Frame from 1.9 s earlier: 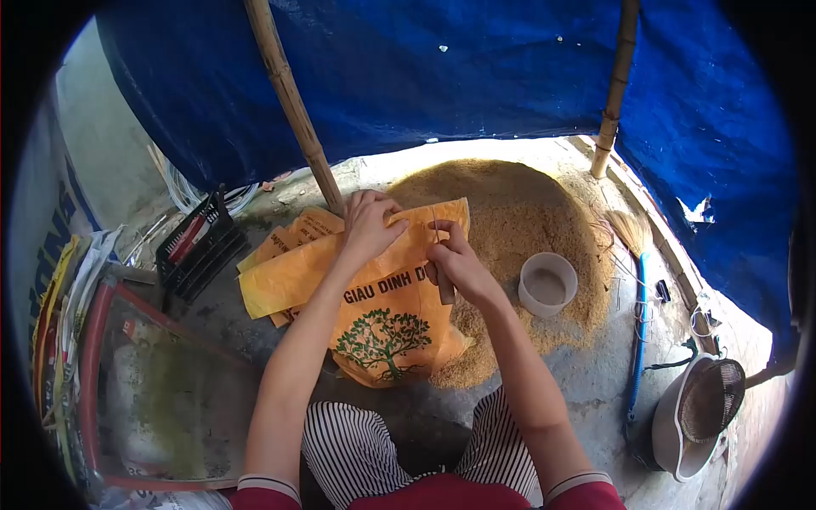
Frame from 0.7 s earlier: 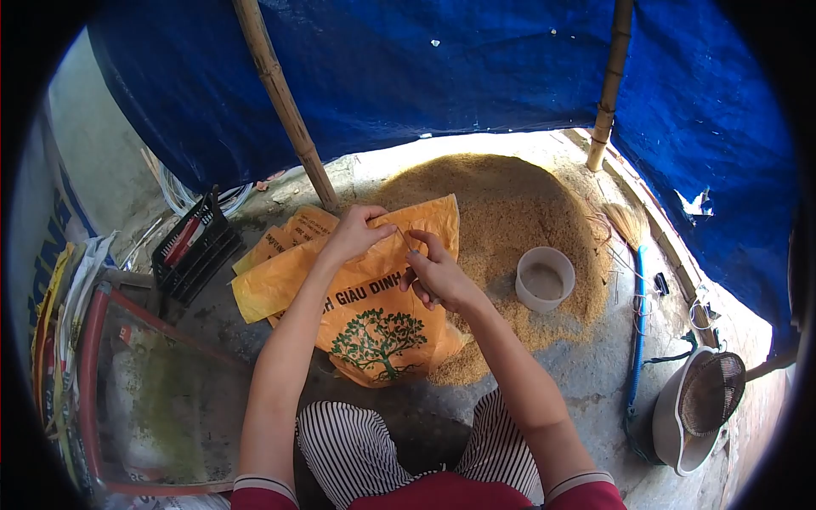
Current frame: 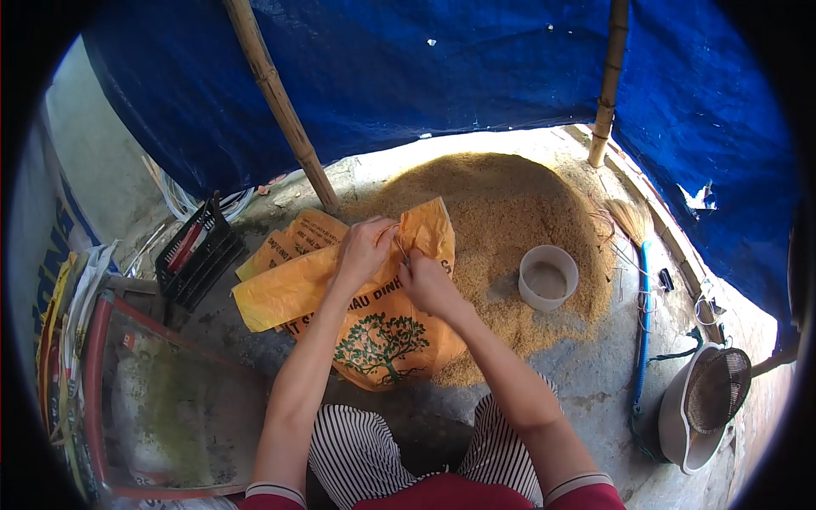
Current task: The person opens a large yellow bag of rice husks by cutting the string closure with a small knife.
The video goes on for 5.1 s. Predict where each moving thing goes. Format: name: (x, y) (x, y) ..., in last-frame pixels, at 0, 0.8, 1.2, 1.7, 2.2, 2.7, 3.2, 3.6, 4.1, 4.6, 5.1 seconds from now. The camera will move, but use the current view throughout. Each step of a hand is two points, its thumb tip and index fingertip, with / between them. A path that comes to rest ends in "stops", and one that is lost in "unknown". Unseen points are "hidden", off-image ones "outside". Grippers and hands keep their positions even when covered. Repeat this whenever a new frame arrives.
left hand: (396, 228)/(394, 224) (401, 235)/(402, 230) (377, 210)/(385, 211) (389, 229)/(393, 238) (387, 228)/(396, 230) (418, 196)/(425, 224) (373, 216)/(376, 213) (383, 214)/(381, 212) (377, 220)/(373, 222) (378, 223)/(375, 224) (374, 217)/(372, 218)

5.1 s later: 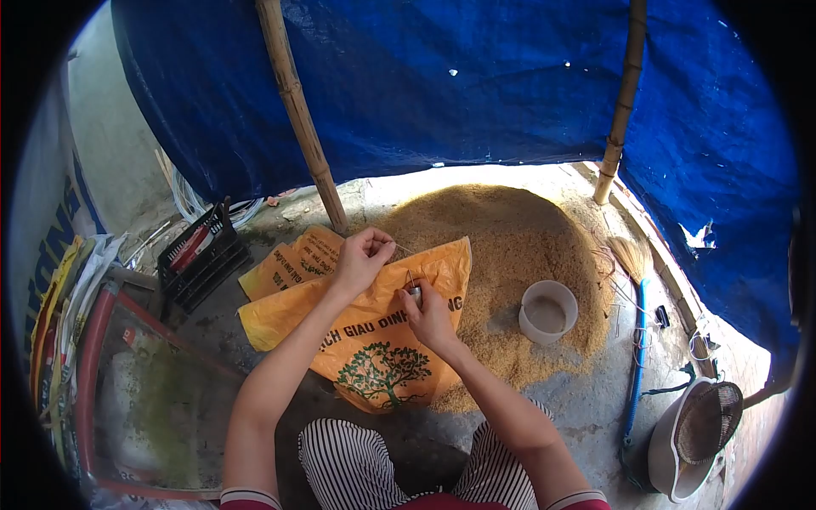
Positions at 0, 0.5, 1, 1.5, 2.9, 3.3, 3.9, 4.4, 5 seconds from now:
left hand: (391, 245)/(389, 245) (395, 249)/(392, 248) (411, 247)/(411, 241) (405, 256)/(399, 252) (393, 251)/(386, 248) (393, 249)/(385, 247) (388, 251)/(388, 250) (404, 253)/(398, 256) (404, 251)/(397, 256)
right hand: (403, 290)/(411, 293) (403, 292)/(413, 294) (405, 294)/(414, 292) (406, 294)/(417, 292) (416, 282)/(402, 269) (412, 290)/(399, 274) (421, 277)/(405, 264) (410, 284)/(395, 271) (408, 286)/(390, 274)

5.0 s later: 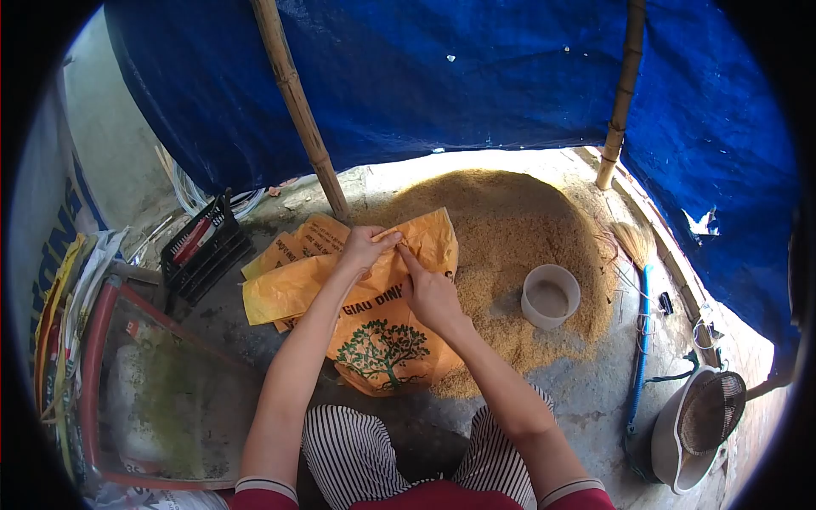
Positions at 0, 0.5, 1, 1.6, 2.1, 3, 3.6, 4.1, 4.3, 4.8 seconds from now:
yellow sack with tree print: (380, 306) (379, 305) (379, 304) (378, 305) (370, 310) (364, 314) (372, 311) stops
small knife: (411, 268) (413, 270) (415, 266) (418, 268) (418, 273) (427, 282) (449, 283) (432, 244) (438, 243) (441, 220)
thin white closure string: hidden hidden hidden hidden hidden (396, 248) hidden hidden hidden (409, 230)
left hand: (402, 235)/(395, 240) (401, 228)/(393, 233) (400, 227)/(393, 230) (395, 227)/(390, 231) (391, 229)/(392, 235) (388, 245)/(389, 246) (402, 244)/(399, 239) (395, 237)/(394, 234) stops
right hand: (404, 269)/(387, 257) (415, 262)/(395, 246) (414, 262)/(392, 250) (415, 265)/(400, 249) (403, 270)/(403, 241) (415, 285)/(409, 245) (446, 294)/(434, 261) (413, 253)/(423, 248) (419, 249)/(427, 248) (419, 225)/(425, 234)

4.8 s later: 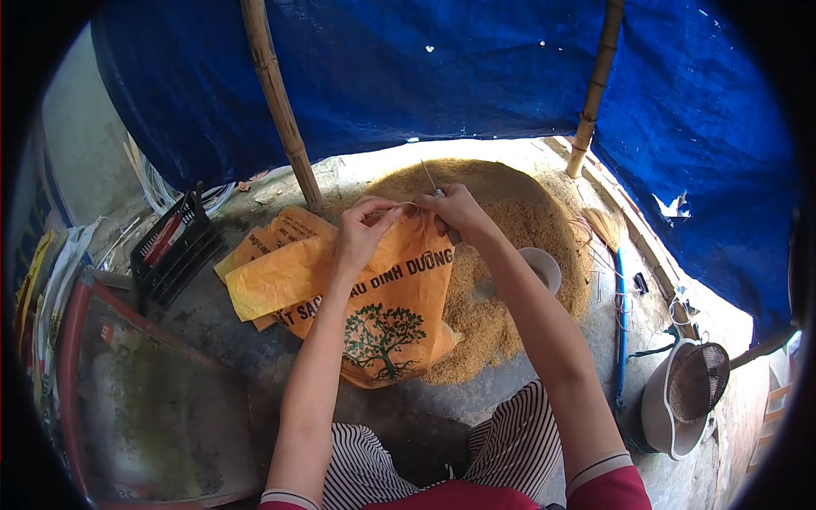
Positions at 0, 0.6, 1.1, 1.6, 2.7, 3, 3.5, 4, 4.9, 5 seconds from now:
small knife: (440, 195) (445, 204) (453, 209) (453, 212) (472, 229) (483, 214) (466, 213) (471, 217) stops
thin white closure string: (408, 205) (411, 214) (426, 222) (429, 221) (417, 217) (377, 203) (355, 230) hidden hidden hidden
left hand: (397, 210)/(397, 205) (401, 217)/(402, 213) (408, 225)/(409, 220) (409, 225)/(414, 217) (383, 208)/(388, 208) (356, 198)/(363, 195) (311, 216)/(314, 218) (295, 319)/(299, 314) (374, 213)/(376, 220) (341, 208)/(341, 214)
right hand: (419, 201)/(423, 210) (422, 212)/(422, 223) (435, 209)/(430, 221) (435, 209)/(428, 220) (455, 206)/(441, 211) (463, 203)/(468, 204) (447, 200)/(449, 209) (455, 200)/(454, 206) stops

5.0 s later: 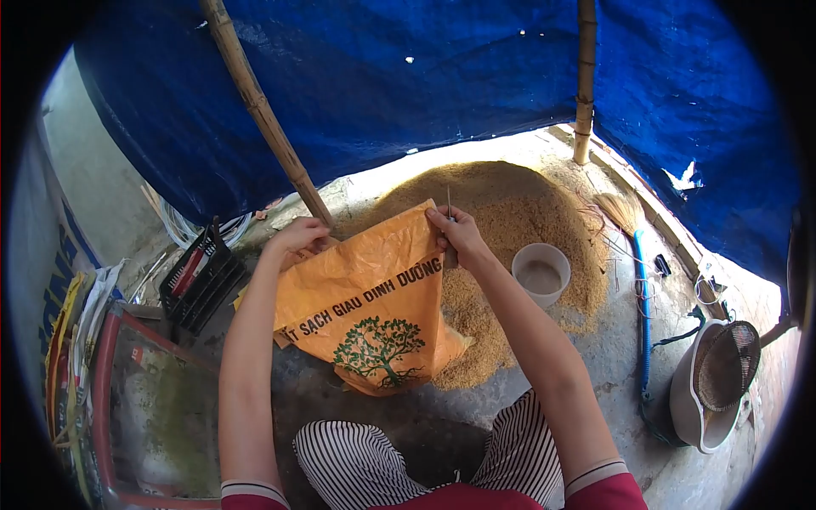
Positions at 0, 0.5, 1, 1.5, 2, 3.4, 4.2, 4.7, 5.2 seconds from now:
yellow sack with tree print: (371, 301) (361, 304) (363, 303) (363, 303) (351, 305) (350, 308) (361, 304) stops
small knife: (450, 223) (446, 225) (441, 228) (445, 227) (386, 284) (405, 225) (384, 273) stops
left hand: (329, 229)/(331, 234) (381, 228)/(362, 203) (380, 238)/(374, 234) (379, 238)/(371, 230) (361, 248)/(360, 231) (328, 265)/(321, 246) (366, 247)/(364, 240) (368, 245)/(364, 241) (371, 242)/(370, 237)
right hand: (429, 211)/(432, 218) (425, 210)/(428, 218) (418, 216)/(422, 222) (420, 221)/(425, 226) (375, 283)/(385, 241) (398, 233)/(400, 217) (375, 274)/(374, 283) (374, 277)/(372, 284) (374, 277)/(384, 275)

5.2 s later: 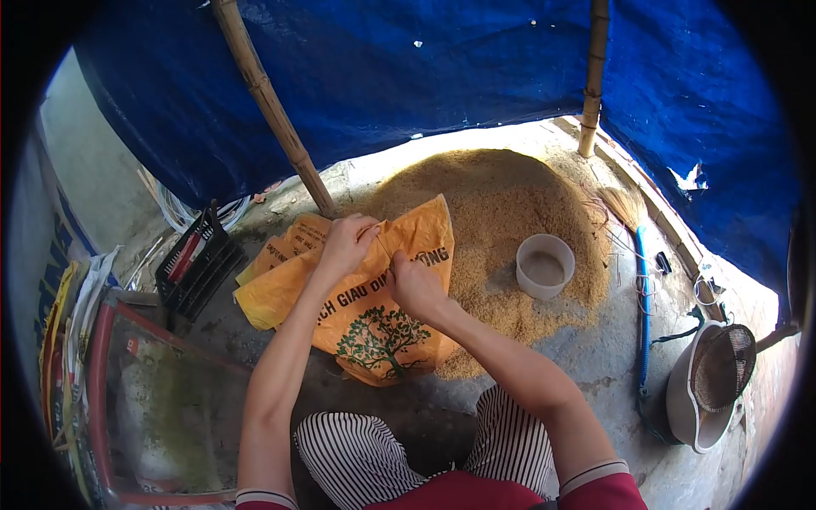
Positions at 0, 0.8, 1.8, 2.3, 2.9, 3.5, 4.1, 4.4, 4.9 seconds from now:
yellow sack with tree print: (374, 295) (367, 296) (347, 308) (363, 300) (378, 294) stops
small knife: (391, 261) (401, 260) (378, 213) (405, 262) (406, 262) (409, 266) (405, 267) (397, 264) (395, 264)
left hand: (379, 230)/(378, 225) (362, 254)/(347, 228) (274, 289)/(269, 267) (367, 244)/(365, 227) (382, 232)/(376, 223) (380, 226)/(376, 222) (379, 227)/(373, 225) (381, 232)/(378, 230) (377, 235)/(378, 231)
right hand: (382, 266)/(391, 264) (393, 276)/(395, 254) (374, 220)/(387, 224) (388, 267)/(399, 274) (396, 264)/(402, 276) (402, 251)/(388, 261) (396, 255)/(385, 265) (387, 270)/(391, 277) (387, 269)/(393, 276)

